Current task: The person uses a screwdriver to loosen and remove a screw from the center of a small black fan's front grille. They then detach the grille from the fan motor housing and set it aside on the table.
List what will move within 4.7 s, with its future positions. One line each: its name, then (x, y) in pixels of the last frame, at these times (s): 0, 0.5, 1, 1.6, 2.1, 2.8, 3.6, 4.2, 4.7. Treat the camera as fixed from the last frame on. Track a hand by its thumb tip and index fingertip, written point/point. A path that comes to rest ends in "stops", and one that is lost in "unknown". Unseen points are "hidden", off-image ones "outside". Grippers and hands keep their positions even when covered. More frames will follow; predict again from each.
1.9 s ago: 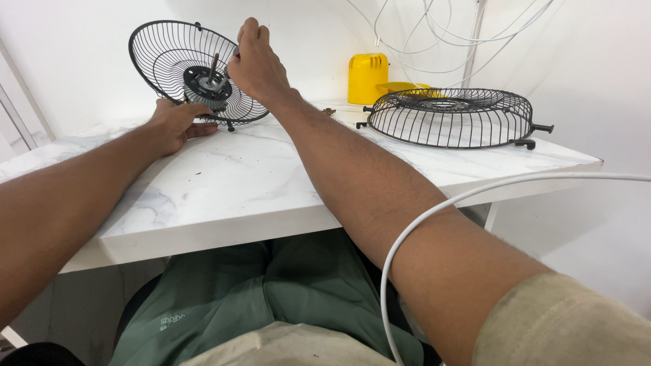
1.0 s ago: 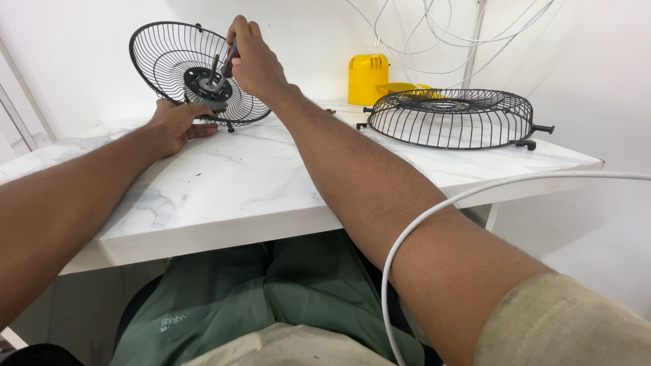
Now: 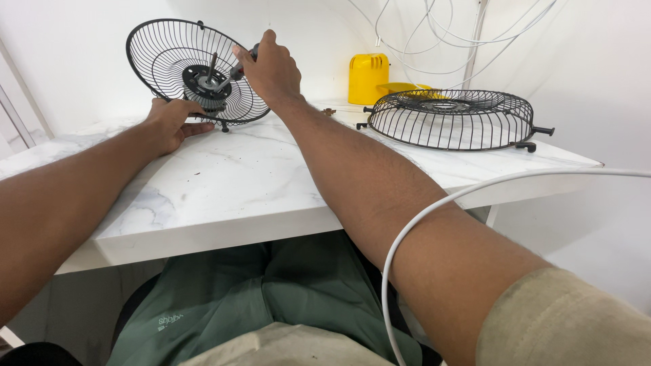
black wire fan grille with motor attached: (200, 77) (222, 78) (224, 78) (211, 79) (210, 78) (206, 80) stops
screwdriver with black and red handle: (238, 69) (249, 52) (261, 61) (260, 62) (260, 62) (261, 66) (259, 61) stops
left hand: (200, 109)/(177, 103) (218, 90)/(219, 99) (212, 118)/(192, 99) (227, 122)/(209, 95) (224, 122)/(194, 79) (224, 110)/(205, 92) (216, 110)/(204, 91) (219, 113)/(210, 97) (221, 116)/(214, 99)
right hand: (235, 49)/(258, 55) (248, 23)/(270, 24) (274, 29)/(286, 40) (275, 28)/(286, 43) (275, 29)/(285, 41) (264, 34)/(282, 47) (270, 38)/(281, 23) (276, 53)/(282, 28) (270, 46)/(281, 28)

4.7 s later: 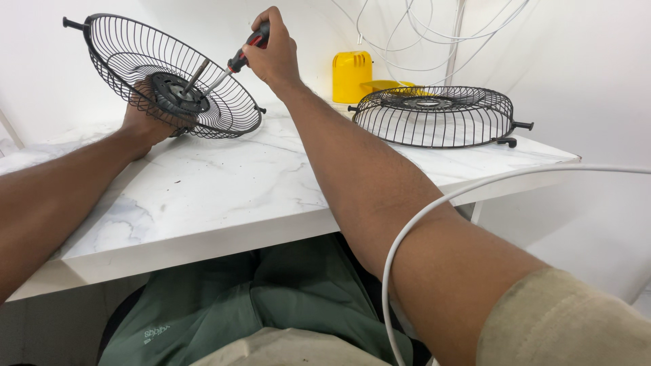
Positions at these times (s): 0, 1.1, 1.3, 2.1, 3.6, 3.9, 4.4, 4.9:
right hand: (246, 48)/(256, 29) (250, 39)/(270, 53) (249, 37)/(268, 40) (250, 40)/(267, 41) (250, 36)/(266, 38) (243, 35)/(264, 38) (255, 43)/(265, 30) (246, 37)/(262, 31)

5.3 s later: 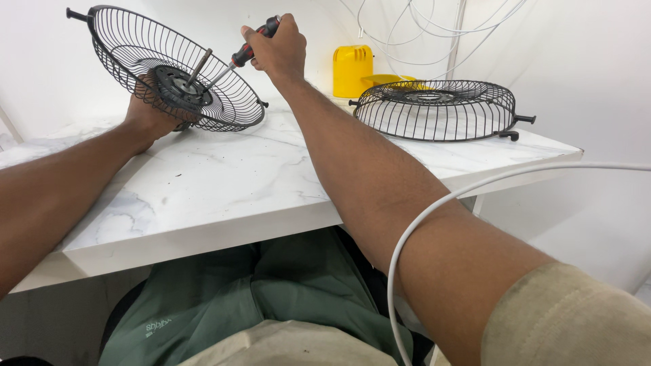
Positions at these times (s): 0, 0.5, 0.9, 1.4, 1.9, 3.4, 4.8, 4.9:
black wire fan grille with motor attached: (179, 78) (180, 81) (181, 81) (180, 82) (184, 81) (197, 79) stops
screwdriver with black and red handle: (240, 58) (236, 59) (236, 59) (238, 63) (249, 66) hidden (231, 31) (228, 31)
small dark screw: hidden hidden hidden hidden hidden (128, 142) (186, 33) (188, 29)
left hand: (197, 116)/(188, 96) (202, 120)/(188, 96) (202, 120)/(187, 95) (201, 124)/(186, 97) (206, 122)/(191, 96) (161, 126)/(150, 116) unknown
right hand: (244, 29)/(268, 32) (241, 35)/(255, 29) (242, 32)/(267, 22) (244, 35)/(265, 39) (263, 44)/(277, 53) (245, 87)/(252, 86) (203, 31)/(207, 39) (198, 29)/(203, 38)

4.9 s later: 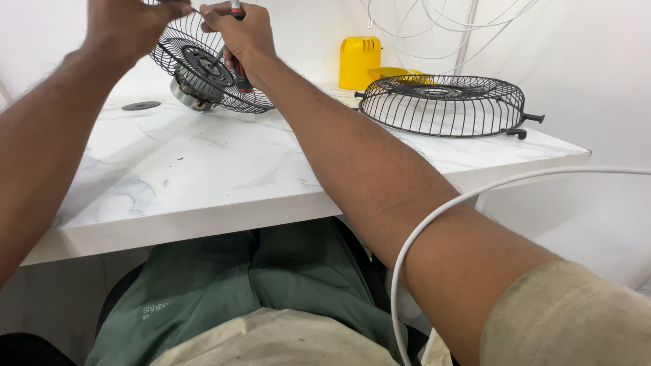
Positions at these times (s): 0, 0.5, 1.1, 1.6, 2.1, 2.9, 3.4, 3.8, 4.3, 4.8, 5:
screwdriver with black and red handle: (236, 14) (241, 29) (268, 25) (229, 35) (209, 34) (205, 37) (201, 42) stops
left hand: (187, 13)/(186, 10) (194, 17)/(187, 6) (81, 23)/(70, 19) (202, 109)/(175, 77) (204, 110)/(189, 75) (212, 104)/(206, 77) (213, 104)/(205, 73) (213, 104)/(203, 70) (215, 106)/(203, 72) stops
right hand: (205, 11)/(209, 20) (204, 20)/(201, 23) (232, 29)/(237, 31) (218, 58)/(223, 56) (205, 57)/(207, 51) (201, 57)/(200, 52) (191, 56)/(201, 54) (194, 59)/(198, 56) stops

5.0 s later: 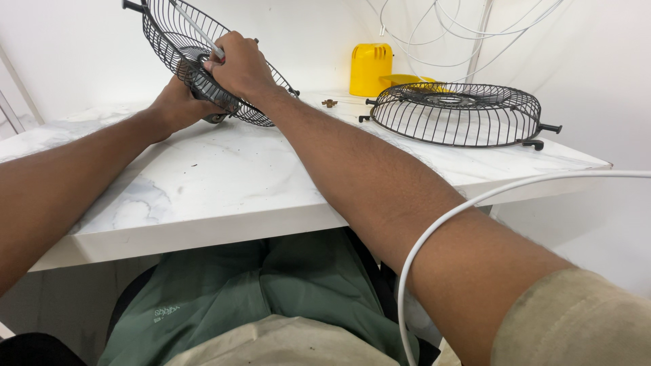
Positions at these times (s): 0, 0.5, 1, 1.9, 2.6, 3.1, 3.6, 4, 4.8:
screwdriver with black and red handle: (220, 54) (223, 53) (222, 53) (222, 55) (221, 53) (225, 54) (222, 55) (242, 50) (228, 53)
left hand: (227, 112)/(218, 83) (227, 112)/(219, 83) (228, 111)/(215, 78) (228, 112)/(215, 81) (228, 111)/(214, 81) (229, 112)/(215, 83) (227, 112)/(215, 81) (230, 116)/(217, 83) (214, 107)/(195, 80)
right hand: (207, 66)/(216, 66) (208, 68)/(214, 66) (211, 68)/(212, 65) (209, 68)/(214, 67) (212, 68)/(215, 66) (218, 70)/(216, 66) (215, 69)/(218, 68) (222, 47)/(230, 57) (233, 65)/(236, 55)

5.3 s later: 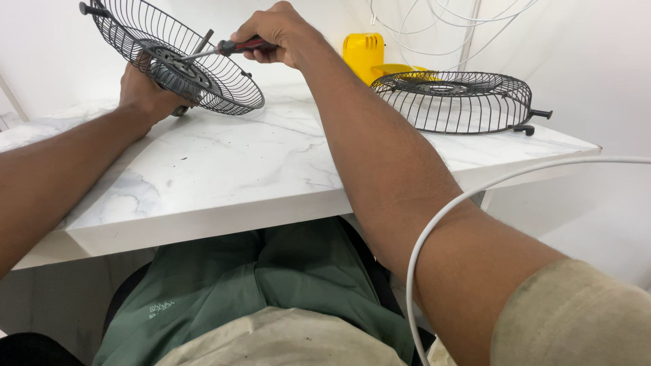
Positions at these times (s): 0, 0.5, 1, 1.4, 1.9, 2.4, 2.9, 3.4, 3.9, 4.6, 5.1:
screwdriver with black and red handle: (226, 48) (227, 28) (221, 31) (214, 24) (215, 25) (215, 28) (216, 31) (222, 38) (220, 35) (206, 22) (204, 23)
left hand: (197, 102)/(167, 67) (198, 104)/(165, 66) (196, 104)/(167, 68) (196, 104)/(170, 70) (197, 103)/(167, 66) (195, 105)/(168, 68) (196, 104)/(168, 70) (196, 104)/(170, 70) (195, 104)/(169, 71) (196, 102)/(171, 65) (196, 102)/(183, 74)
right hand: (235, 37)/(244, 37) outside/(260, 11) (234, 2)/(248, 13) outside/(233, 6) outside/(238, 8) outside/(238, 7) outside/(247, 11) (247, 8)/(259, 4) (238, 3)/(253, 8) outside/(230, 11) outside/(222, 6)

